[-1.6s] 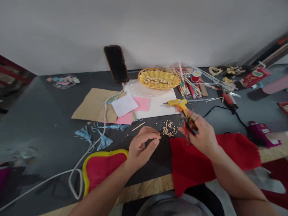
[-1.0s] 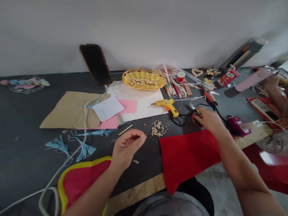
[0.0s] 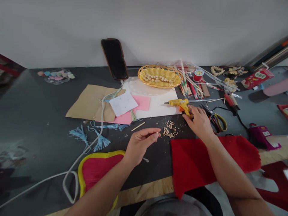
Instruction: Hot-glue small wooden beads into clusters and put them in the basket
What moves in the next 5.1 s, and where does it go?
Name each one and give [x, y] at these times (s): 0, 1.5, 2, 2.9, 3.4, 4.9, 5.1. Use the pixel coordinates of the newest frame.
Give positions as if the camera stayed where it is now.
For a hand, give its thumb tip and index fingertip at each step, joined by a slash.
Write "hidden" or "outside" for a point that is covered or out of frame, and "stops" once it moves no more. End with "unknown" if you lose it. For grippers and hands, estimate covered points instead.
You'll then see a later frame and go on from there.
yellow hot glue gun: [181, 104] [183, 127] [181, 128] [180, 128] [180, 128] [187, 107] [186, 107]
small wooden bead cluster: [158, 133] [151, 129] [151, 130] [151, 130] stops
left hand: [158, 135]/[159, 130] [151, 130]/[152, 129] [152, 131]/[153, 130] stops
right hand: [185, 115]/[186, 108] [186, 136]/[178, 137] [185, 137]/[177, 138] [184, 136]/[180, 139] [183, 137]/[179, 139] [188, 111]/[189, 112] unknown

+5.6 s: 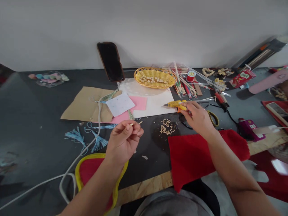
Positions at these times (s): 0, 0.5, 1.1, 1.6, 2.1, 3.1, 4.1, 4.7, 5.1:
small wooden bead cluster: [131, 125] [147, 130] [159, 134] stops
left hand: [135, 127]/[133, 124] [148, 132]/[147, 129] [160, 135]/[159, 134] [161, 136]/[160, 135] [161, 136]/[161, 134] [162, 136]/[161, 139] stops
right hand: [182, 111]/[180, 107] [170, 119]/[169, 121] [164, 134]/[164, 135] [162, 136]/[162, 136] stops

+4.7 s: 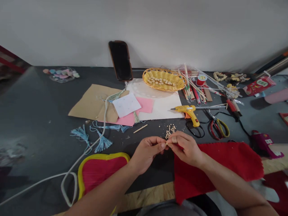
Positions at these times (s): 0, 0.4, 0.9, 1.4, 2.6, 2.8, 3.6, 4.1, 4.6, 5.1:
yellow hot glue gun: [188, 110] [188, 110] [188, 110] [188, 110] [188, 110] [188, 110] [188, 110] [188, 110] [201, 121] [187, 131]
small wooden bead cluster: [166, 143] [167, 143] [166, 144] [167, 144] [167, 144] [167, 144] [163, 139] [164, 139] [159, 136] [157, 133]
left hand: [168, 144]/[167, 146] [168, 144]/[166, 146] [168, 145]/[167, 145] [168, 145]/[167, 146] [168, 147]/[167, 146] [169, 146]/[167, 146] [164, 140]/[163, 140] [165, 142]/[164, 141] [159, 137]/[158, 137] [157, 135]/[157, 136]
right hand: [171, 144]/[167, 145] [170, 144]/[167, 143] [168, 146]/[167, 144] [169, 146]/[167, 145] [169, 147]/[166, 145] [169, 147]/[166, 145] [201, 118]/[201, 114] [191, 117]/[193, 116] [195, 135]/[190, 128] [192, 140]/[182, 143]

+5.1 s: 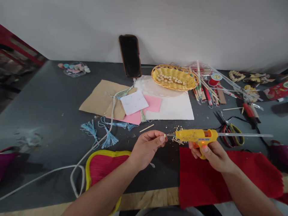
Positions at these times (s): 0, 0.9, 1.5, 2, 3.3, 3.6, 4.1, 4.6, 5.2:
yellow hot glue gun: [198, 136] [196, 137] [197, 137] [197, 137] [196, 137] [200, 128] [194, 107] [191, 109] [191, 109]
right hand: [203, 147]/[191, 148] [201, 147]/[193, 152] [201, 148]/[193, 152] [200, 148]/[193, 152] [201, 148]/[192, 151] [206, 133]/[197, 138] [195, 109]/[194, 109] [190, 120]/[186, 119] [179, 124]/[178, 126]

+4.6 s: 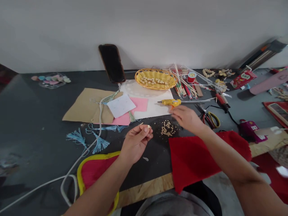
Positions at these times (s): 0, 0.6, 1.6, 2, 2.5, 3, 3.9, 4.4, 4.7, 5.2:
small wooden bead cluster: [148, 127] [150, 128] [160, 137] [160, 138] [161, 137] [161, 138] stops
left hand: [150, 129]/[148, 129] [151, 130]/[150, 131] [160, 138]/[159, 139] [161, 139]/[160, 139] [161, 139]/[160, 140] [161, 140]/[161, 142] stops
right hand: [174, 113]/[170, 113] [165, 119]/[165, 121] [162, 138]/[161, 139] [162, 138]/[162, 139] [164, 137]/[164, 139] [164, 138]/[164, 140] [164, 141]/[160, 138] stops

